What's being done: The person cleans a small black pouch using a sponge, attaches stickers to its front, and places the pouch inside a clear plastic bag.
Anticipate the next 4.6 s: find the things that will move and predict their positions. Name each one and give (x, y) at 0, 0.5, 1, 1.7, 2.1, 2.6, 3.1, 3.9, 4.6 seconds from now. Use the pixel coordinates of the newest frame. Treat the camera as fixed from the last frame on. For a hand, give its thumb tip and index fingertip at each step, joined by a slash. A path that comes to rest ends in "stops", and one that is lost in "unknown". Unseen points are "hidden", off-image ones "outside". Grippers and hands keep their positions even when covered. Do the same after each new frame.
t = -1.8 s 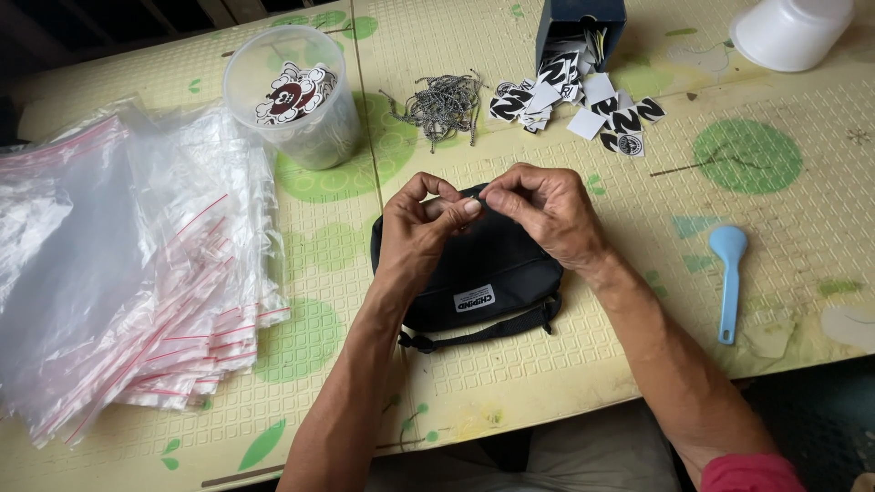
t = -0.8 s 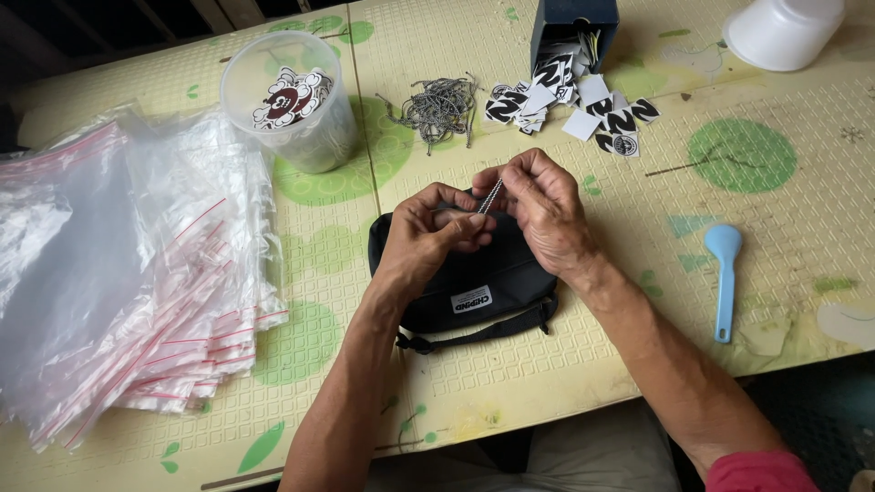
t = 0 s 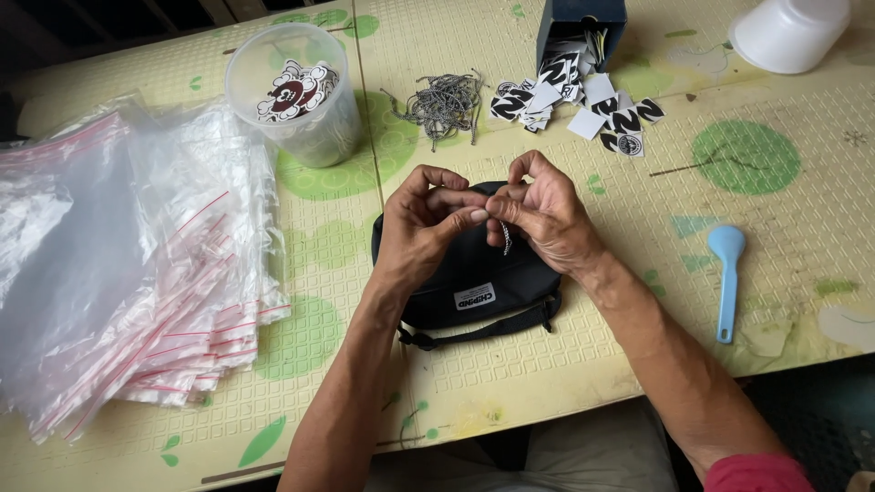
gray braided tag string: (505, 234) (520, 236) (569, 278) (555, 294) (554, 291) (547, 296) (535, 296) stops
left hand: (490, 213)/(467, 186) (501, 216)/(485, 203) (572, 269)/(557, 262) (540, 335)/(537, 318) (529, 297)/(522, 273) (530, 299)/(530, 274) (531, 284)/(512, 269) (532, 307)/(529, 275) (523, 299)/(524, 276)
right hand: (487, 200)/(509, 181) (504, 210)/(503, 208) (567, 275)/(562, 263) (565, 288)/(560, 293) (563, 287)/(561, 291) (559, 294)/(556, 299) (546, 295)/(545, 303) (548, 290)/(549, 298) (542, 300)/(545, 309)

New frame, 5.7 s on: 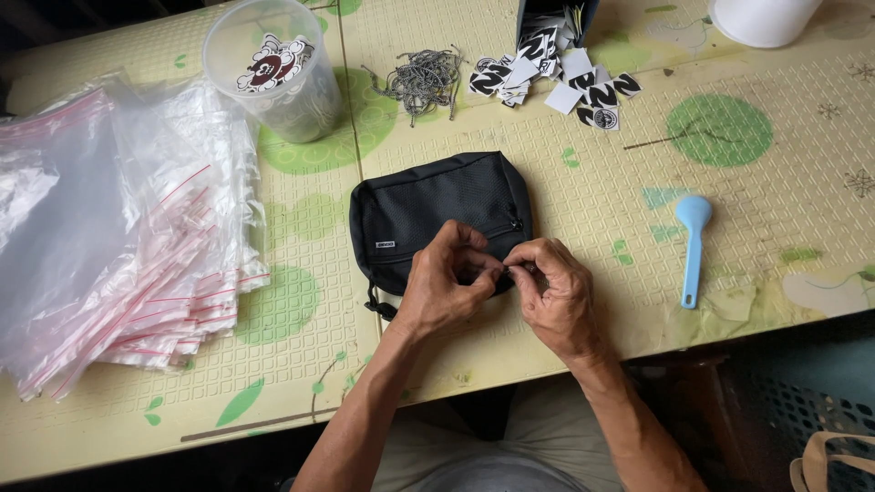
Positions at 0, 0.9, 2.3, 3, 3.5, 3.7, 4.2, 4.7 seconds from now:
gray braided tag string: (505, 268) (508, 263) (497, 269) (513, 274) (521, 276) (523, 271) (515, 266) (514, 270)
right hand: (510, 262)/(507, 263) (511, 260)/(516, 250) (502, 269)/(499, 267) (517, 285)/(513, 266) (534, 279)/(530, 268) (533, 271)/(530, 252) (531, 244)/(507, 232) (494, 277)/(493, 254)

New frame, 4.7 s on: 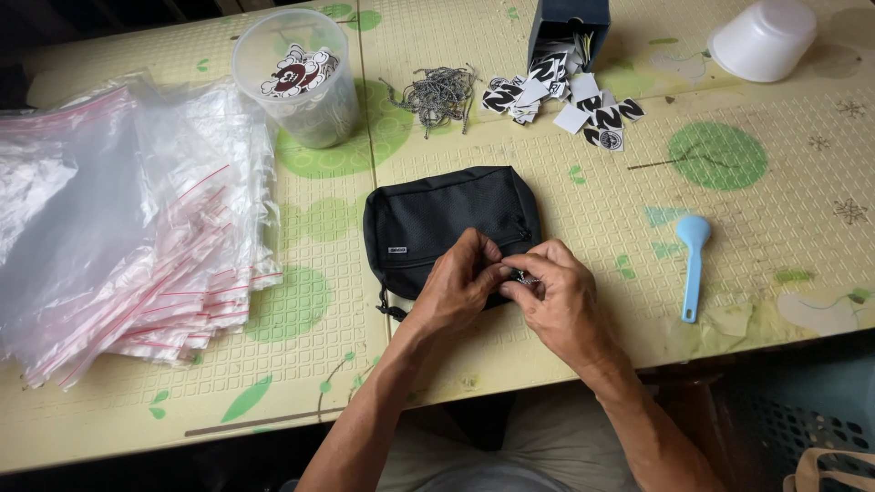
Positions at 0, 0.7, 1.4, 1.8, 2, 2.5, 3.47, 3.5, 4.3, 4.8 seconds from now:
gray braided tag string: (524, 279) (516, 275) (521, 277) (514, 279) (514, 281) (516, 285) (529, 302) (533, 301) (524, 293) (521, 300)
right hand: (504, 284)/(504, 263) (516, 275)/(512, 272) (536, 274)/(511, 269) (497, 284)/(517, 273) (505, 291)/(518, 264) (514, 301)/(521, 270) (539, 305)/(535, 294) (538, 306)/(535, 293) (536, 289)/(526, 280) (508, 304)/(516, 292)

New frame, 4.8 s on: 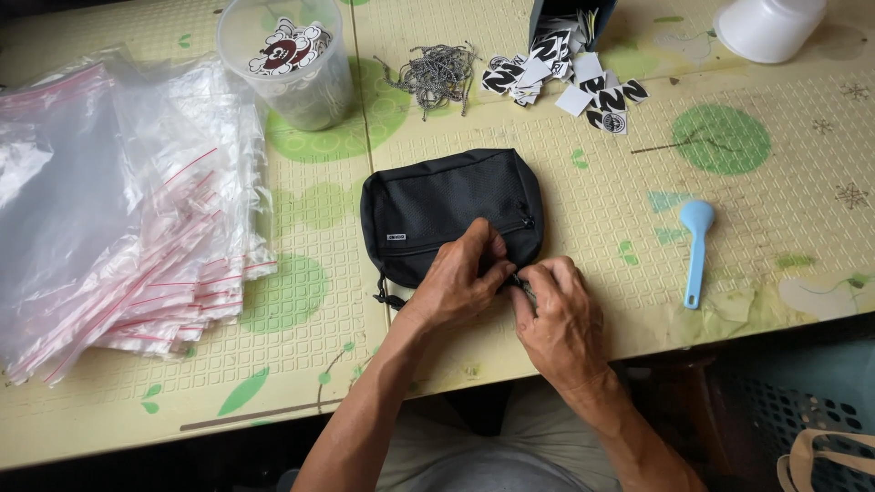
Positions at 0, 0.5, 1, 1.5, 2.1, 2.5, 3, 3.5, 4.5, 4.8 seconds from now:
gray braided tag string: (525, 287) (519, 274) (519, 262) (515, 254) (514, 255) (516, 254) (513, 250) (512, 250) (518, 247) (520, 246)
maroon and white cartoon tag: hidden hidden hidden hidden hidden hidden hidden (286, 46) (490, 250) (500, 254)
left hand: (509, 269)/(501, 251) (512, 266)/(499, 252) (514, 260)/(500, 248) (510, 254)/(498, 248) (502, 245)/(498, 239) (406, 155)/(404, 148) (272, 60)/(281, 25) (243, 44)/(260, 46) (478, 267)/(486, 258) (488, 272)/(494, 263)
right hand: (512, 291)/(521, 279) (509, 291)/(524, 267) (523, 266)/(519, 257) (517, 257)/(514, 255) (522, 253)/(520, 257) (521, 254)/(519, 258) (518, 254)/(517, 251) (517, 254)/(517, 249) (527, 247)/(525, 255) (527, 247)/(525, 253)

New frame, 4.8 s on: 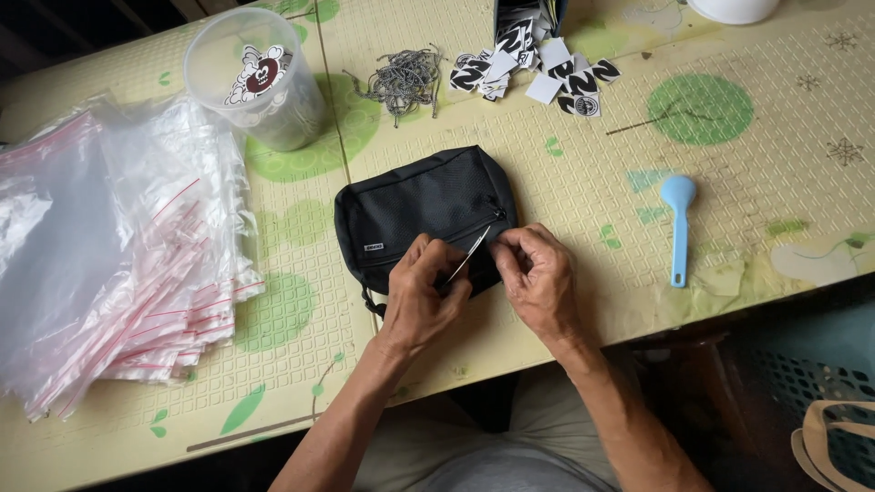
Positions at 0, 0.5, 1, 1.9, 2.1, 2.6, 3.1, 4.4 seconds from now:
gray braided tag string: (492, 242) (495, 240) (499, 239) (497, 236) (496, 236) (499, 239) (493, 236) (511, 251)
maroon and white cartoon tag: (470, 253) (475, 256) (476, 260) (480, 260) (478, 260) (487, 271) (485, 270) (492, 284)
left hand: (460, 272)/(464, 263) (466, 277)/(468, 262) (465, 286)/(471, 267) (481, 248)/(477, 234) (480, 245)/(471, 217) (479, 251)/(481, 230) (477, 247)/(485, 231) (478, 265)/(495, 252)
right hand: (499, 242)/(498, 249) (498, 241)/(496, 246) (497, 242)/(496, 244) (499, 243)/(494, 245) (498, 242)/(495, 245) (513, 241)/(498, 246) (506, 259)/(494, 234) (535, 276)/(524, 262)

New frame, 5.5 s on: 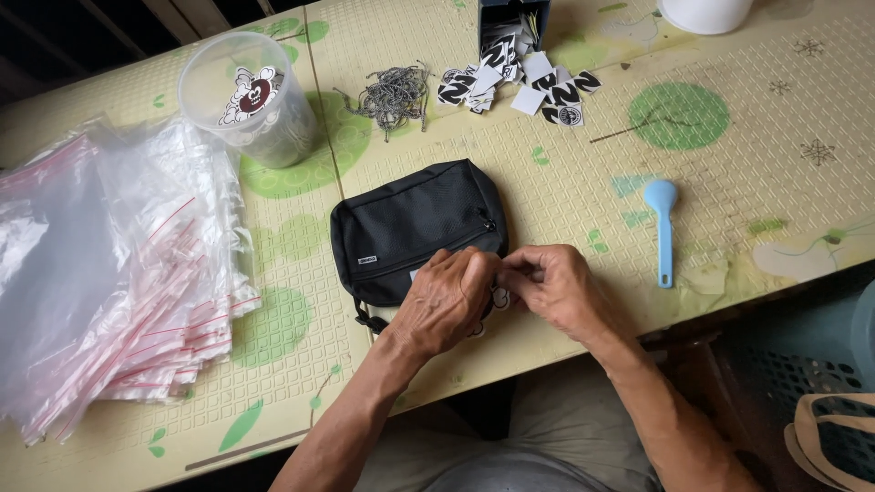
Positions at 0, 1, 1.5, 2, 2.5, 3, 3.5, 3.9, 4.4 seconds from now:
gray braided tag string: (500, 267) (490, 270) (493, 272) (495, 273) (500, 283) (482, 275) (476, 273) stops
maroon and white cartoon tag: (494, 297) (468, 269) (468, 260) (472, 263) (473, 265) (471, 265) stops
left hand: (490, 279)/(487, 281) (444, 296)/(479, 257) (479, 275)/(488, 263) (477, 268)/(483, 263) (477, 269)/(480, 263) (477, 267)/(478, 266) (473, 263)/(477, 266) (471, 262)/(470, 274) (467, 268)/(473, 268)
right hand: (501, 272)/(494, 272) (493, 275)/(491, 279) (506, 270)/(496, 268) (507, 267)/(504, 261) (507, 261)/(506, 269) (489, 269)/(492, 278) (481, 277)/(485, 283) (478, 274)/(485, 280) (476, 269)/(485, 279)

